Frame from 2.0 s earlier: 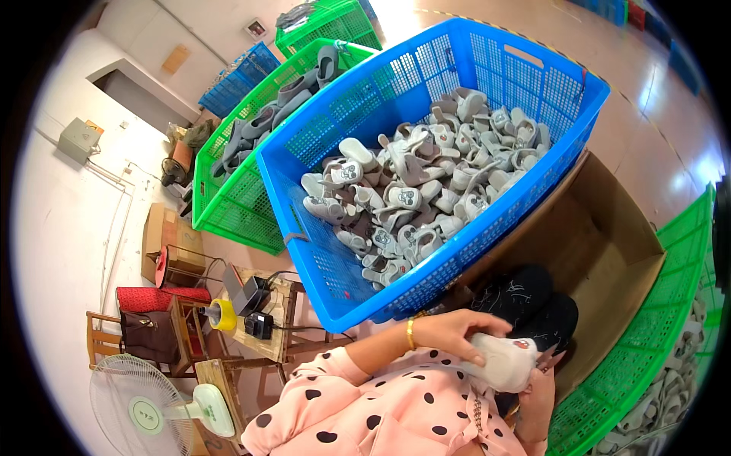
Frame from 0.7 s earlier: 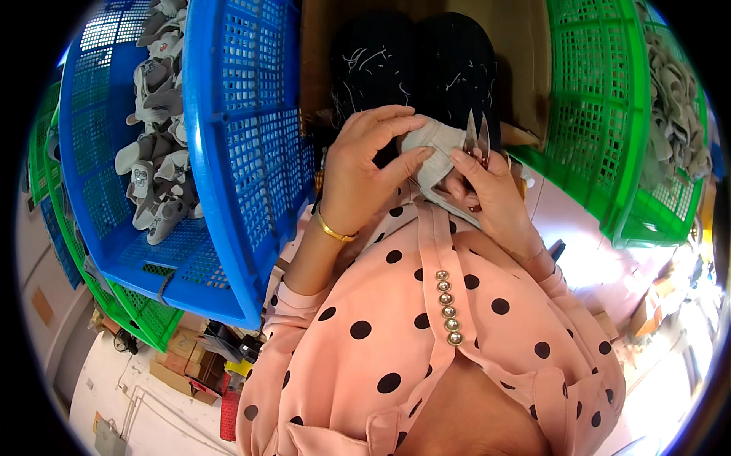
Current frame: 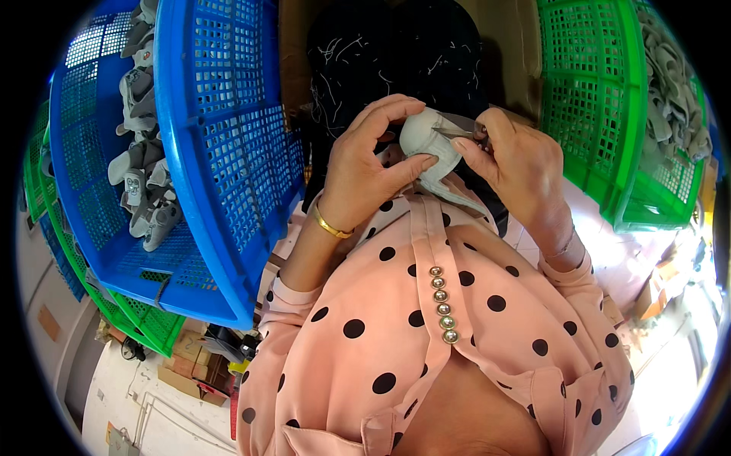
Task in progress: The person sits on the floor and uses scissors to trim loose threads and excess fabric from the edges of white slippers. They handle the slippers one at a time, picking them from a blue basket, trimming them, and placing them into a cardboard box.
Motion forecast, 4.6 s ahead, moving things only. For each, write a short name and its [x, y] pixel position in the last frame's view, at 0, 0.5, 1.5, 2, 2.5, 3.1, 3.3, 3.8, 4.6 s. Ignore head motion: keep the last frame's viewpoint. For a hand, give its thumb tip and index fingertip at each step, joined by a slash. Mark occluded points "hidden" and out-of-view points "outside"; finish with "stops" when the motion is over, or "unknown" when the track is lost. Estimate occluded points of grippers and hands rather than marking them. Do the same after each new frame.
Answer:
white fabric slipper: [432, 148] [438, 153] [438, 162] [441, 167] [435, 146] [456, 160] stops
small thread scissors: [466, 131] [461, 133] [472, 139] [455, 141] [485, 118] [491, 123] [488, 123] [483, 126] [480, 125]
left hand: [429, 161]/[420, 110] [434, 170]/[425, 116] [432, 123]/[430, 119] [437, 126]/[433, 125] [435, 172]/[429, 110] [426, 149]/[426, 137] [419, 124]/[422, 128] [428, 147]/[423, 122] [434, 138]/[431, 137]
right hand: [455, 143]/[491, 142] [450, 146]/[482, 148] [473, 149]/[491, 151] [447, 153]/[477, 153] [465, 131]/[477, 107] [466, 134]/[477, 117] [462, 137]/[473, 118] [461, 141]/[473, 122] [457, 140]/[470, 118]

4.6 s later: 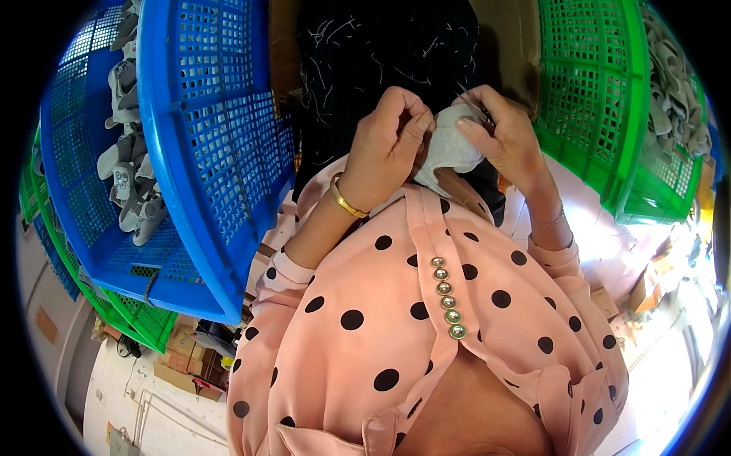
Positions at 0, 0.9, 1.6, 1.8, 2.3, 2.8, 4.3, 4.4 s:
white fabric slipper: [450, 146] [447, 145] [449, 152] [456, 151] [448, 157] [457, 157] [421, 143] [420, 143]
small thread scissors: [477, 108] [477, 108] [479, 119] [487, 122] [468, 120] [471, 198] [443, 97] [443, 97]
left hand: [429, 121]/[426, 120] [405, 92]/[417, 98] [448, 105]/[430, 131] [451, 101]/[436, 129] [429, 98]/[417, 120] [416, 177]/[462, 168] [405, 130]/[402, 120] [404, 131]/[402, 122]
right hand: [454, 123]/[467, 102] [456, 121]/[468, 102] [463, 126]/[473, 114] [482, 132]/[504, 133] [463, 132]/[498, 126] [457, 212]/[463, 189] [421, 107]/[421, 123] [421, 107]/[421, 124]

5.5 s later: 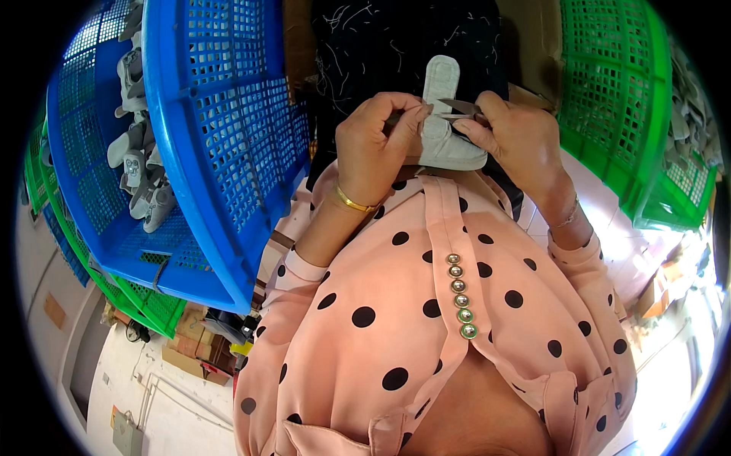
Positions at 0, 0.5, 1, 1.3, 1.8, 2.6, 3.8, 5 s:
small thread scissors: [463, 111] [444, 114] [457, 93] [456, 91] [465, 96] [466, 118] [459, 118] [519, 83]
left hand: [424, 114]/[414, 107] [414, 111]/[407, 111] [423, 130]/[410, 99] [438, 141]/[435, 125] [437, 118]/[431, 112] [438, 133]/[431, 105] [433, 146]/[427, 112] [427, 104]/[431, 104]
right hand: [456, 124]/[492, 121] [440, 127]/[476, 123] [439, 101]/[445, 121] [438, 100]/[445, 124] [468, 108]/[476, 119] [464, 128]/[498, 128] [447, 123]/[453, 121] [507, 92]/[518, 100]

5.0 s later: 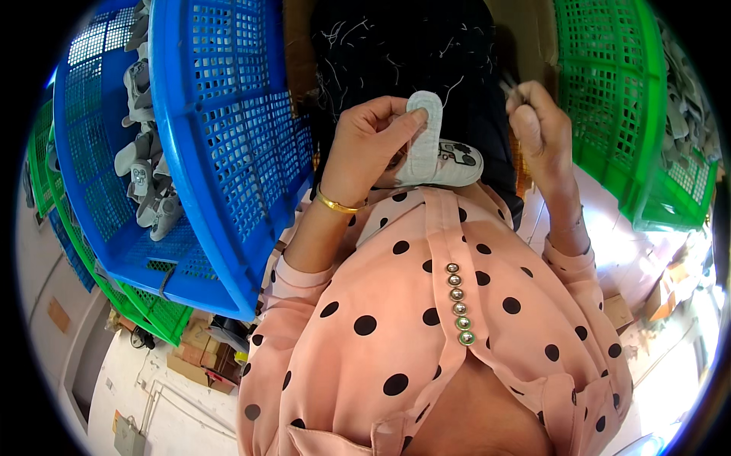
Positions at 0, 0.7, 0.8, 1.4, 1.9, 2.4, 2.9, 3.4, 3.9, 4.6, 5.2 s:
small thread scissors: [512, 91] [464, 121] [464, 121] [480, 93] [464, 125] [460, 130] [454, 127] [458, 125] [454, 128] [456, 126] [461, 118]
left hand: [423, 116]/[426, 116] [421, 114]/[420, 127] [421, 116]/[420, 127] [421, 118]/[422, 129] [418, 123]/[417, 135] [414, 125]/[413, 139] [423, 128]/[419, 147] [409, 123]/[409, 140] [413, 128]/[417, 139] [412, 126]/[414, 142] [404, 118]/[412, 139]
right hand: [499, 101]/[512, 109] [454, 131]/[493, 135] [455, 131]/[493, 135] [464, 113]/[497, 120] [458, 137]/[499, 135] [449, 138]/[491, 141] [440, 134]/[477, 136] [452, 139]/[493, 135] [451, 139]/[490, 134] [451, 139]/[491, 135] [448, 134]/[488, 128]

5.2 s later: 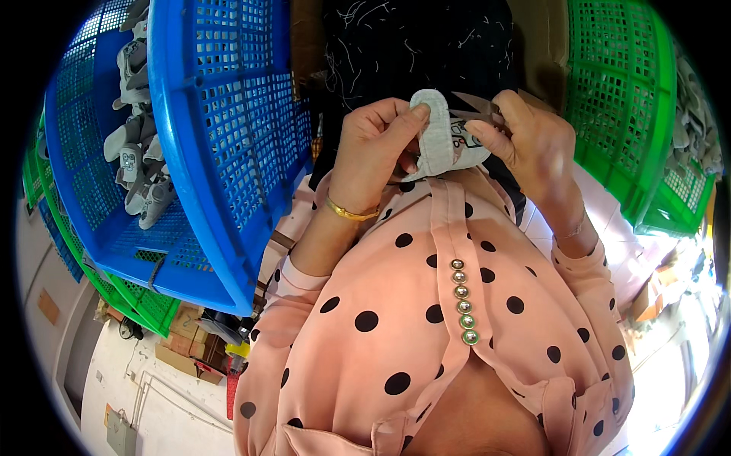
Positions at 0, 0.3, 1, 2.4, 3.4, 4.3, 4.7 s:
small thread scissors: [480, 111] [478, 112] [504, 58] [469, 122] [477, 75] [457, 117] [455, 121]
left hand: [423, 105]/[429, 129] [423, 109]/[425, 130] [421, 110]/[424, 130] [411, 102]/[417, 123] [422, 114]/[427, 133] [404, 104]/[415, 121] [404, 106]/[413, 123]
right hand: [466, 125]/[505, 123] [465, 122]/[509, 122] [485, 76]/[502, 65] [464, 136]/[502, 133] [451, 97]/[480, 93] [461, 133]/[499, 124] [462, 134]/[499, 127]

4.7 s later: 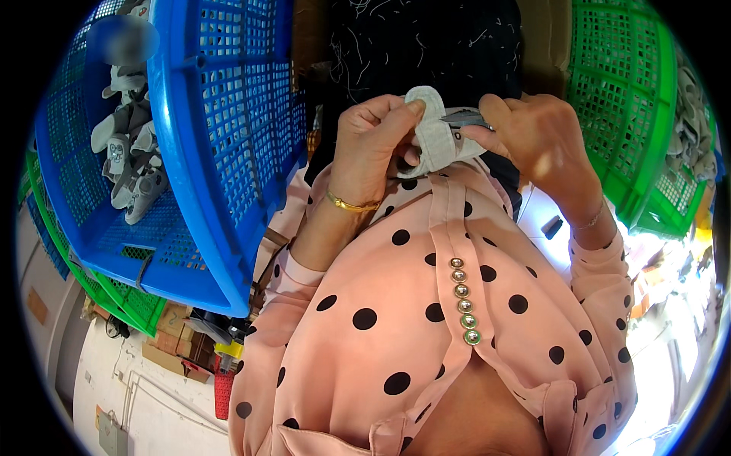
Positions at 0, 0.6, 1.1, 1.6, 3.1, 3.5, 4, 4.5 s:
white fabric slipper: [439, 139] [446, 135] [443, 133] [438, 131] [465, 130] [546, 44] [534, 0] outside
small thread scissors: [466, 119] [482, 75] [483, 109] [478, 104] [541, 56] [602, 38] hidden hidden
left hand: [416, 100]/[424, 118] [429, 106]/[437, 122] [432, 101]/[434, 122] [420, 89]/[425, 112] [461, 67]/[462, 88] [544, 78]/[514, 46] unknown
right hand: [472, 133]/[509, 127] [482, 90]/[496, 75] [478, 100]/[483, 85] [463, 123]/[497, 108] [506, 68]/[518, 72] [572, 24]/[538, 21] outside/[603, 19] unknown

